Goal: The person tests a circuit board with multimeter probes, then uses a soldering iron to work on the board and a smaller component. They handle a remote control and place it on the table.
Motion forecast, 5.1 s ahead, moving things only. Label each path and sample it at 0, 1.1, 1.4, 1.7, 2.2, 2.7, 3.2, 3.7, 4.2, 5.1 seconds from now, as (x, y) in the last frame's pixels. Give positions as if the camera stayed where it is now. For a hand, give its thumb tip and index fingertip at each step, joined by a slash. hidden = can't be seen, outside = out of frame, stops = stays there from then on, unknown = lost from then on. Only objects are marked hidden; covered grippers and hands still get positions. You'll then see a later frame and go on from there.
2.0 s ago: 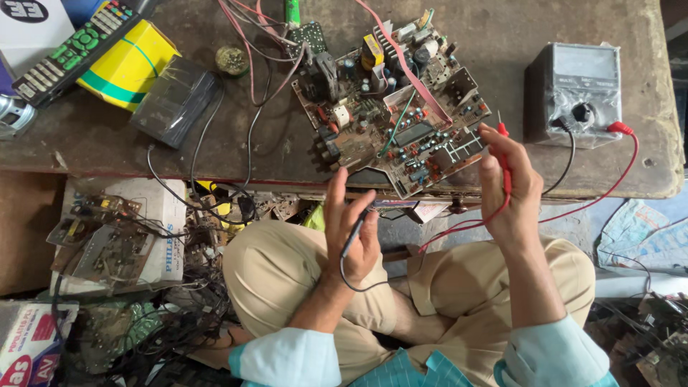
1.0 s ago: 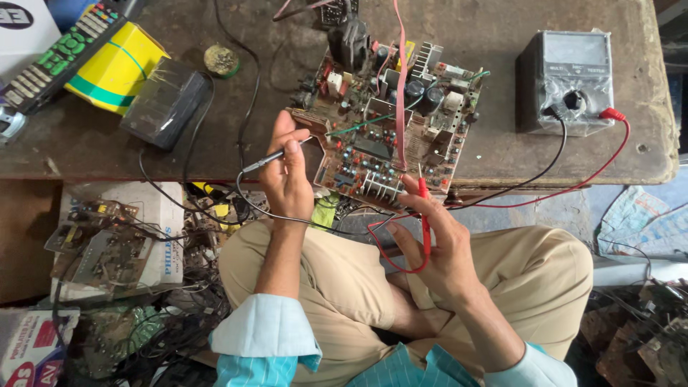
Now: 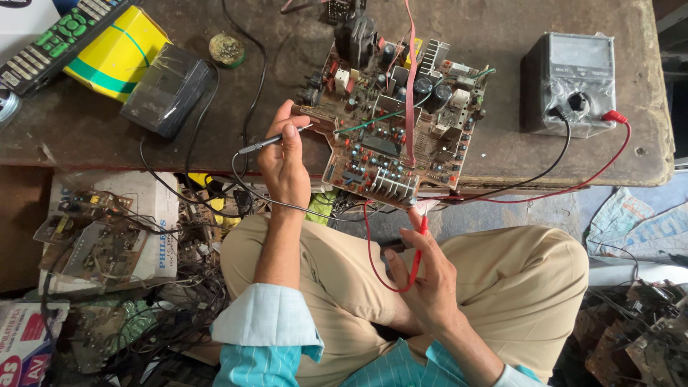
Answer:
large green circuit board: (389, 116) (389, 113) (395, 110) (395, 110) (395, 110) (395, 110) (395, 110) (396, 109) (407, 21) (367, 33)
red multimeter probe: (419, 242) (440, 230) (462, 256) (466, 264) (556, 156) (668, 22) (549, 3) stops
black multimeter probe: (269, 141) (262, 178) (342, 274) (441, 273) (473, 188) (506, 99) (544, 1) stops
left hand: (289, 125)/(300, 114) (286, 155)/(297, 146) (379, 242)/(381, 228) (440, 287)/(453, 264) (323, 191)/(326, 184) (364, 209)/(348, 190) (351, 192)/(350, 180) (354, 177)/(355, 168) (365, 107)/(350, 88) (351, 114)/(343, 96)
right hand: (389, 254)/(405, 232) (409, 242)/(430, 213) (445, 261)/(440, 242) (443, 289)/(439, 264) (623, 220)/(615, 202) (551, 112)/(546, 86) (535, 141)/(533, 113) (456, 185)/(467, 172) (522, 36)/(525, 43) unknown

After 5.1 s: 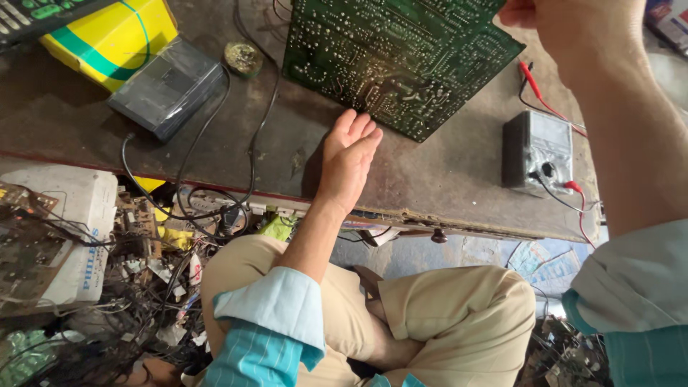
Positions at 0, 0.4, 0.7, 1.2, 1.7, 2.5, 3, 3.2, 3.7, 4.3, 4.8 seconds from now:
large green circuit board: (392, 54) (403, 59) (424, 89) (426, 137) (425, 144) (439, 128) (439, 135) (440, 140) (439, 147) (453, 140) (440, 149)
yellow soldering iron: hidden hidden hidden hidden hidden hidden (493, 266) (538, 253) (581, 92) (310, 75) (489, 140)
left hand: (372, 133)/(355, 110) (360, 128)/(357, 103) (354, 124)/(350, 88) (355, 146)/(355, 127) (340, 118)/(341, 118) (360, 106)/(363, 94) (350, 111)/(357, 94) (351, 116)/(358, 97) (310, 125)/(341, 106) (308, 115)/(351, 92) (332, 120)/(363, 102)

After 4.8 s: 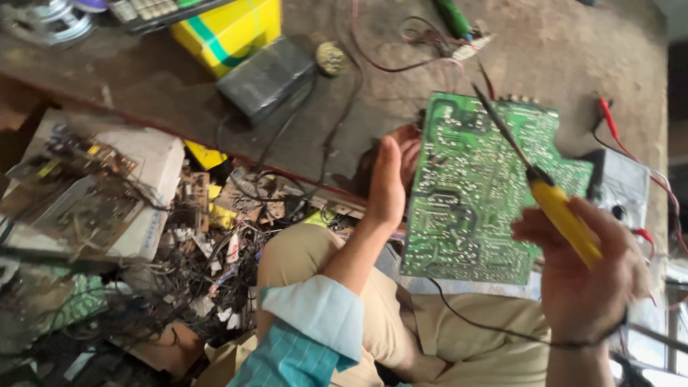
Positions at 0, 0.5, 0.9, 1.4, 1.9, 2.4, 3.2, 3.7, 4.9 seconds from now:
large green circuit board: (486, 188) (484, 185) (486, 177) (491, 171) (490, 176) (493, 185) (495, 193) stops
yellow soldering iron: (548, 196) (579, 314) (543, 276) (508, 255) (513, 255) (524, 252) (523, 224) (529, 224) (529, 221)
left hand: (384, 142)/(415, 127) (397, 79)/(406, 64) (419, 96)/(439, 93) (427, 92)/(445, 90) (426, 98)/(431, 117) (430, 104)/(429, 127) (430, 108)/(425, 136) stops
right hand: (624, 249)/(575, 202) (620, 370)/(613, 332) (569, 313)/(564, 288) (522, 275)/(535, 260) (520, 278)/(539, 265) (529, 275)/(548, 263) (530, 250)/(545, 237) (543, 250)/(548, 235) (551, 238)/(545, 225)

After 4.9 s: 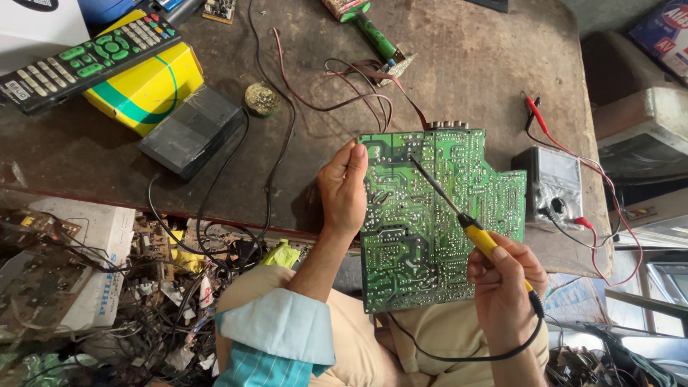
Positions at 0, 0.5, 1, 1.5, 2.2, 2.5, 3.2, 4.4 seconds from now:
large green circuit board: (435, 218) (435, 217) (433, 214) (427, 207) (427, 201) (436, 210) stops
yellow soldering iron: (477, 234) (476, 235) (474, 229) (462, 230) (459, 234) (464, 237) stops
left hand: (360, 146)/(363, 171) (358, 146)/(364, 170) (357, 145)/(363, 169) (342, 150)/(348, 170) (344, 150)/(347, 168) (356, 147)/(359, 171) (359, 147)/(364, 170) (359, 146)/(367, 166)
right hand: (499, 248)/(493, 236) (500, 251)/(495, 242) (499, 247)/(492, 239) (484, 244)/(476, 232) (472, 253)/(475, 240) (481, 253)/(482, 243) (489, 252)/(489, 240) (487, 254)/(486, 242)

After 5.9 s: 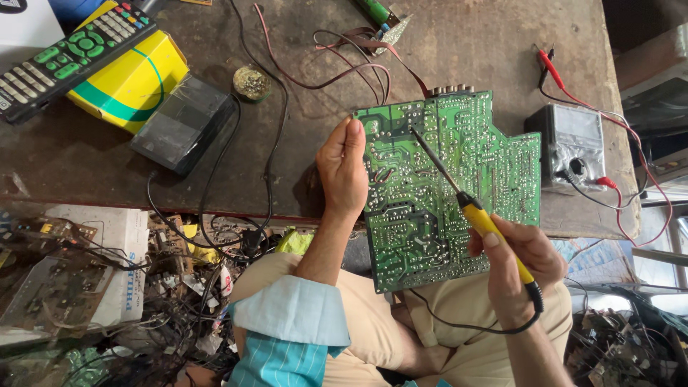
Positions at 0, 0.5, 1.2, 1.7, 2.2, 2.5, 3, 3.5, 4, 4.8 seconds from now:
large green circuit board: (443, 189) (441, 191) (444, 190) (454, 186) (451, 188) (447, 188) (448, 188) (448, 186) (447, 186) (426, 192)
yellow soldering iron: (475, 214) (476, 214) (477, 214) (481, 214) (474, 216) (486, 212) (476, 211) (476, 210) (474, 212) (600, 286)
left hand: (355, 124)/(366, 144) (355, 125)/(362, 149) (357, 124)/(364, 150) (365, 120)/(368, 144) (362, 121)/(366, 147) (360, 121)/(365, 145) (358, 121)/(364, 147) (358, 121)/(361, 147) (359, 121)/(366, 145) (445, 311)/(450, 294)
right hand: (495, 233)/(494, 222) (498, 234)/(496, 221) (498, 234)/(495, 223) (502, 236)/(495, 229) (495, 239)/(491, 227) (509, 234)/(503, 225) (499, 231)/(495, 220) (498, 231)/(493, 224) (496, 231)/(494, 221) (621, 320)/(626, 312)

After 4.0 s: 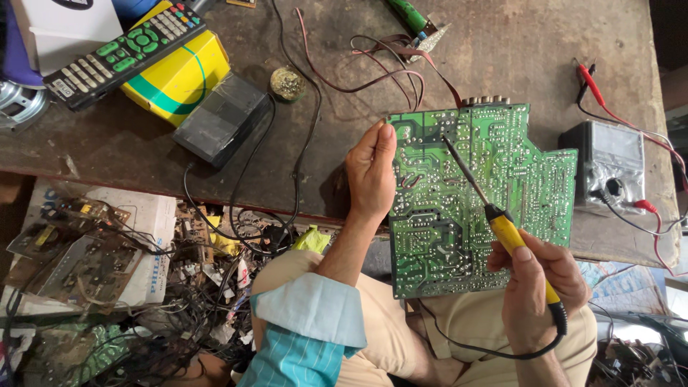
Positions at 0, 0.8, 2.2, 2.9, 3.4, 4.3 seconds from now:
large green circuit board: (475, 199) (452, 203) (434, 56) stops
yellow soldering iron: (502, 227) (641, 319) (567, 188) (546, 180) (542, 186) (546, 330)
left hand: (388, 128)/(393, 152) (464, 327)/(471, 310) outside outside outside (402, 243)/(394, 201)
right hand: (525, 249)/(523, 238) (664, 358)/(669, 350) (550, 216)/(550, 204) (533, 209)/(540, 197) (527, 207)/(534, 196) (538, 372)/(540, 355)

